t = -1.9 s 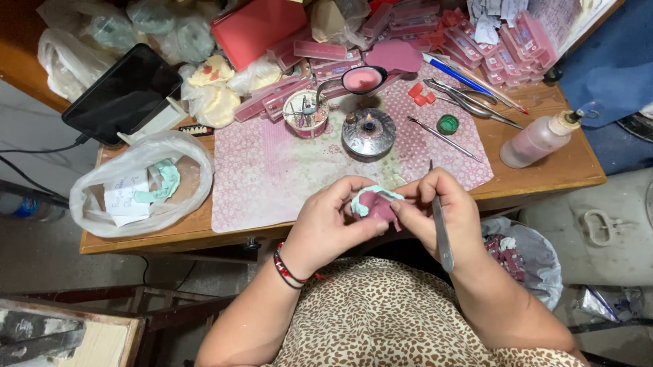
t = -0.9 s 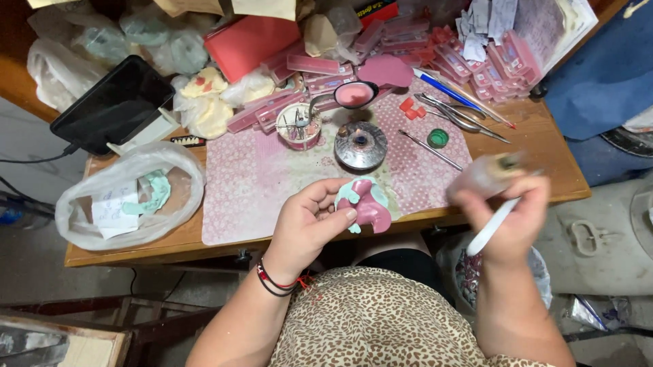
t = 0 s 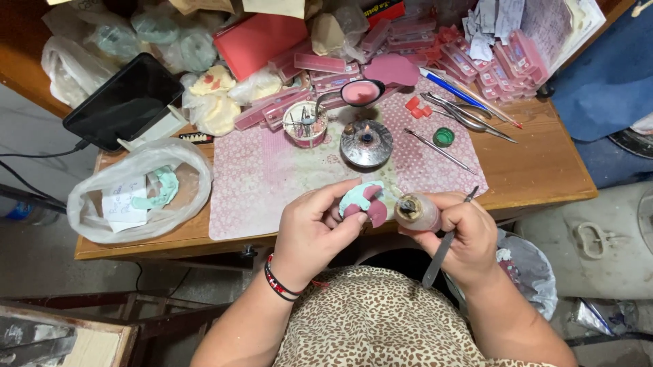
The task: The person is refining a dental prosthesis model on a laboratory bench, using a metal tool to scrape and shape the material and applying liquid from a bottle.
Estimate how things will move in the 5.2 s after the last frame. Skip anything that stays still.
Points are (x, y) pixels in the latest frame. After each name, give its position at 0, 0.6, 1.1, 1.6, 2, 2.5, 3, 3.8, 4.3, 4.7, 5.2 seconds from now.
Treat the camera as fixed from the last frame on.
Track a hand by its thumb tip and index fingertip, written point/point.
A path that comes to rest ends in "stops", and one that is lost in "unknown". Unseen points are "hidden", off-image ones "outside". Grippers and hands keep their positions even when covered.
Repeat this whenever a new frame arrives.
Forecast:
mint green dental cast: (361, 201) (371, 218) (372, 219) (363, 216) (363, 218) (362, 221) (360, 221) (370, 219) (366, 222) (360, 221) (362, 195)
pink wax denture base plate: (369, 206) (375, 223) (378, 224) (364, 220) (364, 221) (366, 224) (366, 227) (370, 223) (369, 226) (364, 227) (366, 196)
plastic squeeze bottle with nozzle: (418, 213) (531, 154) (527, 153) (527, 153) (527, 153) (527, 153) (527, 153) (527, 153) (527, 153) (527, 153) (453, 198)
flat-handled metal scalpel: (448, 240) (539, 188) (511, 253) (422, 261) (418, 260) (419, 258) (420, 258) (418, 239) (531, 252) (562, 199) (484, 241)
left hand: (362, 217)/(357, 182) (364, 225)/(371, 209) (368, 222)/(368, 214) (368, 221)/(365, 211) (364, 221)/(366, 210) (364, 223)/(361, 212) (363, 228)/(365, 216) (367, 232)/(372, 203) (359, 225)/(361, 205) (360, 219)/(358, 203) (360, 220)/(346, 182)
right hand: (404, 226)/(447, 236) (508, 163)/(556, 170) (483, 220)/(453, 207) (378, 237)/(385, 237) (378, 236)/(392, 245) (378, 231)/(393, 241) (379, 232)/(392, 243) (385, 214)/(408, 222) (520, 223)/(530, 224) (524, 173)/(571, 177) (437, 225)/(483, 213)

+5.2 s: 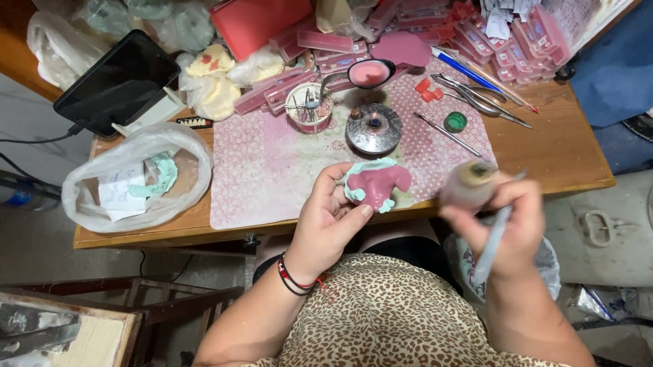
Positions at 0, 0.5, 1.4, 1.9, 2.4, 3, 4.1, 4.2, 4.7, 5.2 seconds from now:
mint green dental cast: (371, 183) (371, 185) (371, 186) (375, 206) (382, 210) (375, 211) stops
pink wax denture base plate: (375, 185) (376, 186) (375, 188) (378, 209) (386, 214) (376, 211) (374, 213) stops
plastic squeeze bottle with nozzle: (468, 188) (418, 211) (443, 202) (562, 138) stops
flat-handled metal scalpel: (497, 232) (454, 247) (473, 251) (571, 177) (524, 249) (443, 251) (438, 261) (436, 261) (447, 261) (442, 253)
left hand: (369, 210)/(354, 170) (371, 212)/(355, 175) (369, 212)/(358, 171) (366, 214)/(368, 192) (375, 216)/(379, 190) (378, 220)/(382, 183) (374, 222)/(378, 186) (374, 222)/(378, 185) (374, 225)/(380, 190) (371, 222)/(380, 198)
right hand: (448, 215)/(498, 204) (410, 231)/(456, 232) (430, 217)/(472, 224) (538, 147)/(587, 156) (495, 210)/(491, 205) (393, 220)/(411, 230) (391, 231)/(409, 247) (391, 231)/(409, 246) (396, 232)/(415, 247) (398, 229)/(415, 242)

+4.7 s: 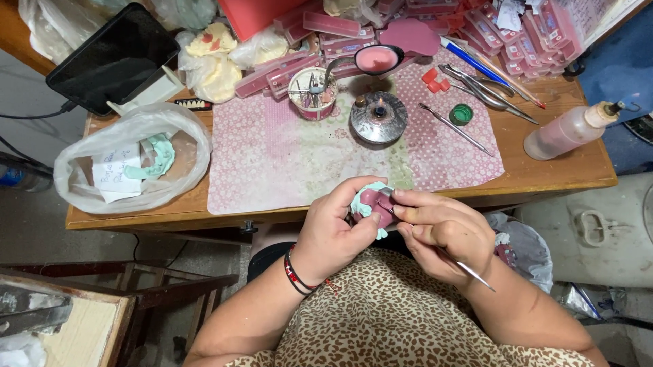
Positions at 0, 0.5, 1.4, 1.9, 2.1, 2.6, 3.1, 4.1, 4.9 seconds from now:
mint green dental cast: (372, 207) (374, 204) (366, 198) (365, 197) (365, 197) (367, 201) (363, 204) (369, 224) (371, 217)
pink wax denture base plate: (377, 206) (375, 208) (368, 200) (367, 200) (367, 198) (364, 201) (362, 205) (362, 222) (371, 210)
flat-handled metal scalpel: (446, 255) (442, 247) (435, 248) (440, 257) (440, 256) (443, 232) (561, 260) (536, 258) (448, 224)
pink wax offcut strip: hidden hidden (386, 212) (386, 211) (385, 211) (388, 207) (468, 196) hidden hidden
left hand: (373, 217)/(380, 181) (370, 213)/(380, 189) (362, 205)/(367, 179) (361, 202)/(366, 176) (360, 203)/(365, 178) (365, 208)/(365, 181) (362, 212)/(360, 186) (366, 227)/(371, 195) (362, 220)/(368, 186)
right hand: (396, 224)/(414, 239) (397, 221)/(414, 234) (398, 226)/(412, 238) (402, 232)/(411, 240) (402, 230)/(414, 239) (395, 214)/(426, 210) (489, 214)/(526, 208) (534, 239)/(489, 210) (407, 220)/(421, 210)

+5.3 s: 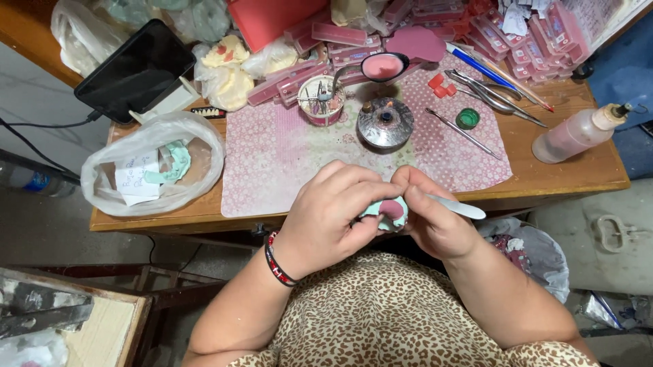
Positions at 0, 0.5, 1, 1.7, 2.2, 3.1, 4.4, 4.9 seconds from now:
mint green dental cast: (385, 211) (377, 163) (377, 150) (428, 156) (417, 176) (387, 199) (384, 218) (384, 219)
pink wax denture base plate: (390, 209) (376, 171) (372, 159) (327, 153) (319, 156) stops
flat-handled metal scalpel: (444, 203) (429, 173) (421, 162) (487, 178) (485, 187) (506, 211) (455, 270) (446, 268)
left hand: (379, 208)/(399, 189) (361, 163)/(354, 144) (384, 172)/(376, 163) (335, 167)/(330, 153) (386, 204)/(370, 139) (399, 233)/(379, 170) (399, 250)/(382, 185) (403, 249)/(381, 190)
right hand: (413, 188)/(397, 194) (404, 167)/(410, 156) (397, 172)/(413, 151) (464, 149)/(446, 151) (447, 158)/(435, 163) (505, 200)/(481, 183) (421, 264)/(440, 262) (415, 254)/(446, 266)

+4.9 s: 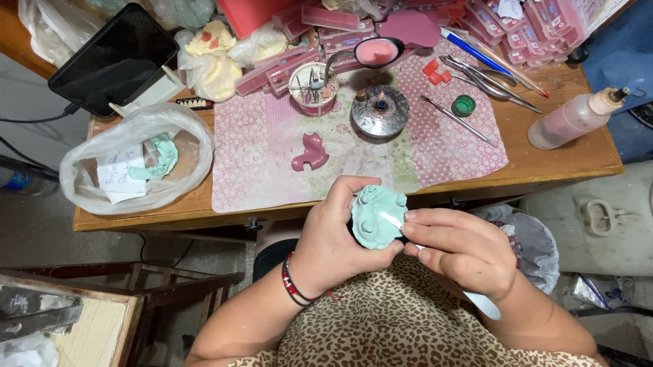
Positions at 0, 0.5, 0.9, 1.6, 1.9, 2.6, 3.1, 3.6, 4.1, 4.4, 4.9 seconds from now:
mint green dental cast: (379, 216) (382, 217) (382, 222) (378, 216) (375, 213) (381, 210) (301, 192) (253, 185) (229, 196) (238, 189) (267, 184)
pink wax denture base plate: (311, 152) (311, 152) (311, 152) (311, 152) (311, 152) (311, 152) (311, 152) (311, 152) (311, 152) (311, 152) (313, 168)
flat-handled metal scalpel: (441, 265) (460, 270) (453, 278) (440, 271) (448, 261) (472, 241) (388, 243) (389, 243) (351, 244) (343, 193) (363, 171)
left hand: (397, 246)/(375, 187) (397, 249)/(380, 187) (397, 252)/(379, 190) (394, 244)/(375, 186) (389, 245)/(374, 183) (388, 215)/(405, 209) (316, 215)/(290, 161) (276, 208)/(232, 156) (254, 218)/(206, 168) (262, 213)/(217, 160) (280, 210)/(246, 152)
right hand: (410, 252)/(441, 263) (423, 263)/(442, 264) (416, 267)/(440, 271) (404, 248)/(423, 259) (403, 246)/(420, 253) (436, 234)/(447, 229) (354, 241)/(368, 215) (339, 241)/(360, 235) (320, 226)/(334, 234) (321, 165)/(333, 158) (322, 172)/(355, 165)

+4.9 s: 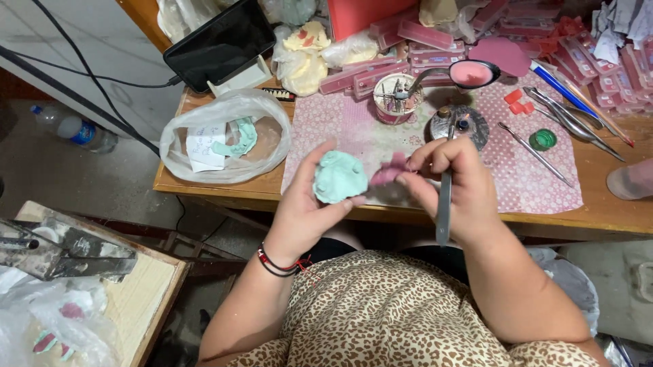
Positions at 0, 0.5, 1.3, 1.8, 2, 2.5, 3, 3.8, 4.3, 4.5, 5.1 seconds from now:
mint green dental cast: (340, 177) (389, 203) (416, 204) (440, 193) (436, 186) (400, 175) (396, 164) stops
pink wax denture base plate: (390, 170) (390, 197) (422, 202) (448, 197) (442, 189) (401, 176) (401, 164) stops
flat-handled metal scalpel: (446, 181) (426, 207) (578, 219) (580, 187) (595, 171) hidden hidden hidden (585, 167) stops
thin metal wax carver: hidden hidden hidden hidden hidden hidden hidden (573, 145) (546, 162) (535, 156) (527, 156)
left hand: (347, 204)/(326, 144) (395, 230)/(403, 170) (421, 201)/(425, 185) (430, 202)/(450, 178) (428, 195)/(443, 170) (396, 174)/(404, 145) (393, 163)/(400, 125) (396, 190)/(393, 165) (393, 188)/(394, 163) (399, 187)/(384, 171) (402, 187)/(399, 165)
right hand: (402, 175)/(439, 174) (400, 190)/(431, 204) (584, 215)/(596, 177) (573, 190)/(580, 180) (596, 175)/(610, 164) (587, 158)/(579, 151) (588, 116)/(590, 105) (556, 137)/(584, 108) (519, 141)/(518, 130) (515, 142)/(507, 131) (517, 149)/(509, 141)

